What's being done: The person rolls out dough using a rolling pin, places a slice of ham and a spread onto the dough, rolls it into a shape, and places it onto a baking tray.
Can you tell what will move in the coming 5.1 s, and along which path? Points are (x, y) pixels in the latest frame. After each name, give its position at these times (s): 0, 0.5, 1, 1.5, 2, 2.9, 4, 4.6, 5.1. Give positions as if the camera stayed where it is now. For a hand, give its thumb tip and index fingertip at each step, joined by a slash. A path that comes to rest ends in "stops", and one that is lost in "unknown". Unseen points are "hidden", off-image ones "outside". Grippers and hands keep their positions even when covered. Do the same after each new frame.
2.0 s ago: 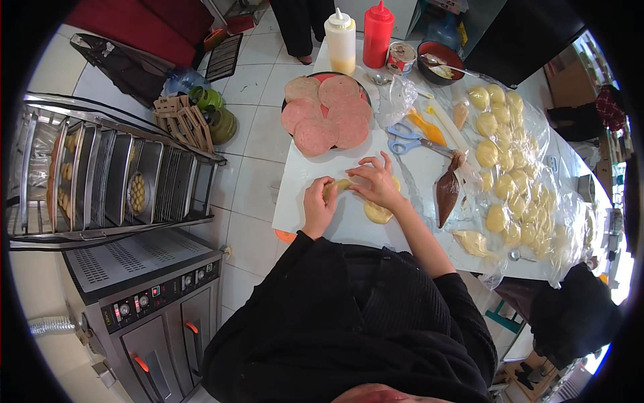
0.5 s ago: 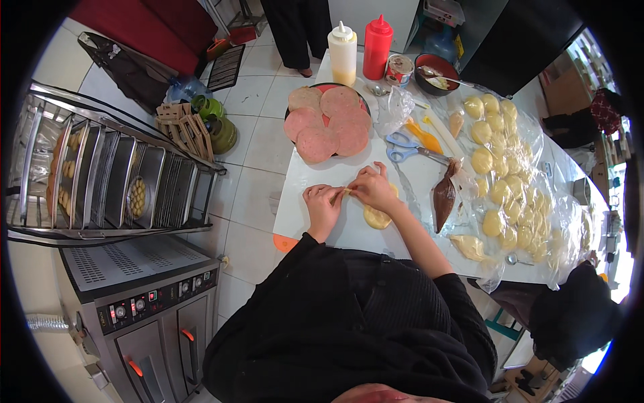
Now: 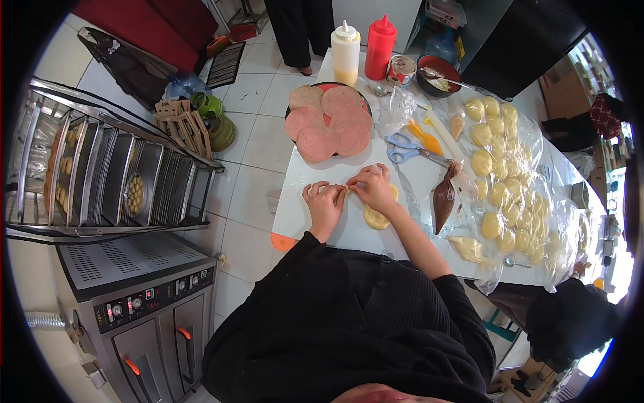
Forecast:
yellow tapered dough roll: (345, 188) (341, 192) (335, 195) (330, 197) (327, 202) (331, 198) (332, 191) (333, 199) hidden
left hand: (344, 192)/(343, 188) (337, 194)/(334, 192) (333, 197)/(329, 186) (325, 201)/(323, 197) (321, 201)/(318, 200) (318, 203)/(315, 200) (329, 197)/(319, 182) (324, 199)/(315, 188) (270, 187)/(266, 180)
right hand: (354, 187)/(349, 180) (352, 190)/(351, 187) (344, 193)/(343, 189) (339, 199)/(338, 191) (330, 200)/(330, 195) (346, 194)/(345, 189) (346, 196)/(338, 182) (344, 196)/(345, 186) (324, 208)/(311, 198)

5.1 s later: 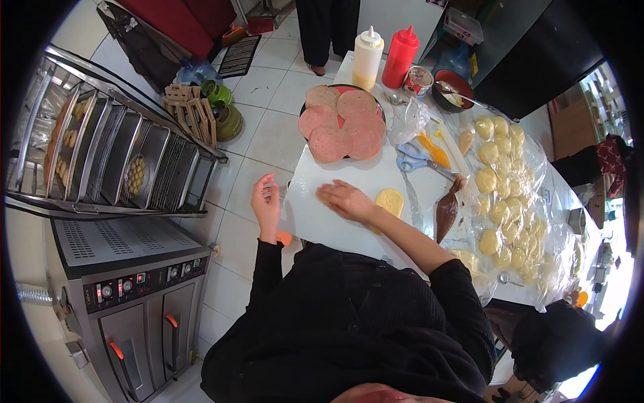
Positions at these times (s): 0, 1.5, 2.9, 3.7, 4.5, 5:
yellow tapered dough roll: hidden (336, 201) (338, 202) (343, 206) (351, 205) (354, 203)
left hand: (275, 183)/(272, 175) (315, 203)/(318, 187) (331, 210)/(333, 192) (338, 207)/(332, 193) (349, 203)/(347, 199) (351, 203)/(351, 199)
right hand: (328, 209)/(315, 198) (354, 207)/(350, 193) (352, 210)/(350, 196) (359, 205)/(363, 196) (357, 204)/(358, 198) (365, 205)/(364, 199)

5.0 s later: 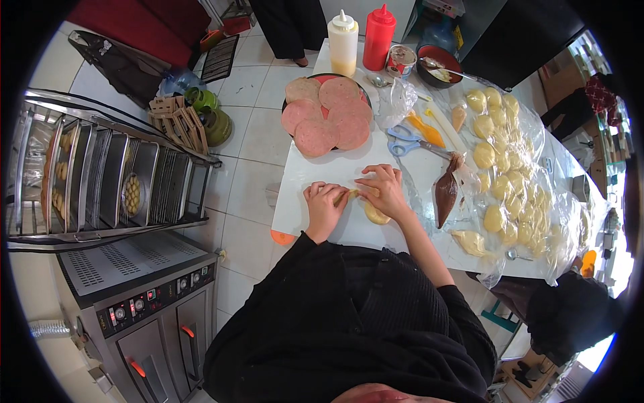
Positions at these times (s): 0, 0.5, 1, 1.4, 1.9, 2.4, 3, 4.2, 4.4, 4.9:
yellow tapered dough roll: (350, 194) (347, 196) (347, 196) (346, 197) (338, 198) (334, 200) (326, 202) (327, 201) (330, 199) (334, 201)
right hand: (361, 195)/(360, 188) (365, 193)/(362, 187) (361, 195)/(360, 191) (355, 195)/(354, 190) (350, 196)/(349, 189) (343, 199)/(342, 193) (334, 200)/(333, 195) (338, 200)/(338, 195) (337, 200)/(337, 195) (342, 199)/(343, 195)

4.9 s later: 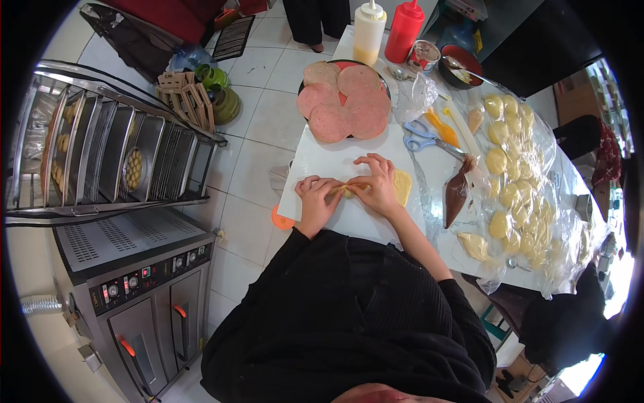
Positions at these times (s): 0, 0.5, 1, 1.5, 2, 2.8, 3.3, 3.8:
yellow tapered dough roll: (346, 190) (349, 187) (355, 187) (359, 187) (361, 186) (356, 195) (356, 195) (346, 188)
left hand: (340, 190)/(338, 185) (343, 191)/(342, 183) (352, 189)/(352, 182) (355, 188)/(355, 183) (356, 187)/(354, 183) (209, 22)/(205, 9) (122, 91)/(127, 82) (334, 203)/(335, 182)
right hand: (352, 189)/(353, 185) (359, 189)/(359, 183) (364, 188)/(363, 181) (370, 187)/(369, 181) (372, 187)/(373, 183) (202, 234)/(205, 220) (256, 287)/(256, 273) (367, 194)/(361, 172)

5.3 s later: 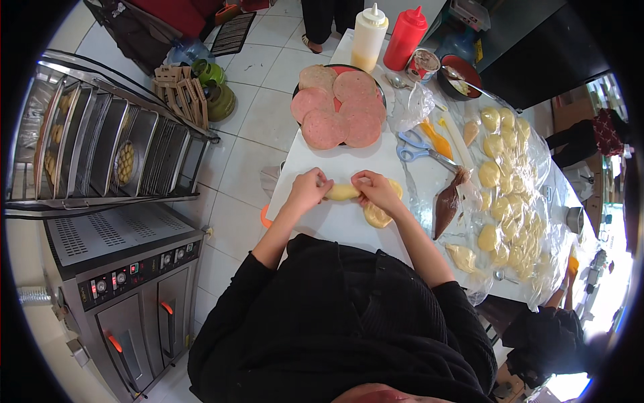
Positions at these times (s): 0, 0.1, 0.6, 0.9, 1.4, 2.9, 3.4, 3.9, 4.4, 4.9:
left hand: (333, 183)/(328, 185) (334, 180)/(322, 182) (327, 197)/(328, 187) (321, 196)/(323, 182) (336, 201)/(339, 184) (325, 203)/(328, 182) (318, 197)/(317, 180) (323, 203)/(321, 184) (335, 196)/(334, 184) (329, 183)/(318, 180)
right hand: (351, 189)/(351, 182) (351, 192)/(355, 185) (361, 193)/(359, 183) (366, 189)/(364, 183) (352, 197)/(349, 182) (360, 197)/(357, 184) (364, 193)/(358, 182) (364, 195)/(357, 181) (358, 193)/(355, 180) (358, 186)/(363, 181)

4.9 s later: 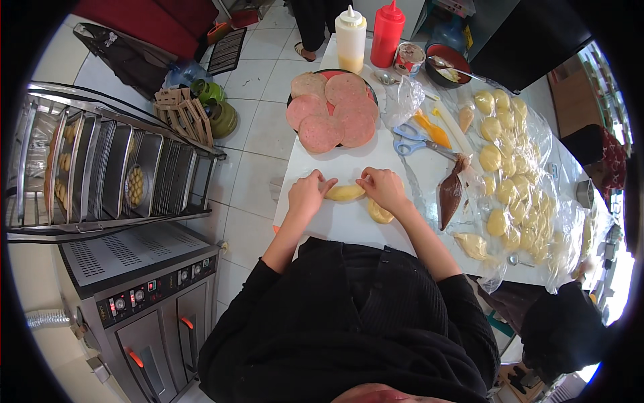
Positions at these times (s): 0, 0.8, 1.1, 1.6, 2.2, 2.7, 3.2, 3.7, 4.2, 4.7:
yellow tapered dough roll: (344, 192) (348, 190) (341, 190) (334, 190) (331, 192) (335, 193) (336, 189) (338, 189) (345, 189) (349, 188)
left hand: (333, 185)/(322, 183) (342, 191)/(341, 185) (330, 196)/(329, 188) (330, 189)/(328, 184) (326, 192)/(325, 189) (325, 193)/(323, 188) (332, 192)/(333, 184) (330, 189)/(328, 186) (338, 191)/(336, 186) (345, 192)/(344, 185)
right hand: (360, 185)/(365, 180) (359, 191)/(358, 184) (350, 191)/(350, 184) (345, 193)/(343, 186) (332, 192)/(332, 187) (339, 192)/(339, 186) (343, 193)/(344, 187) (343, 191)/(344, 186) (354, 189)/(355, 184) (360, 190)/(360, 185)

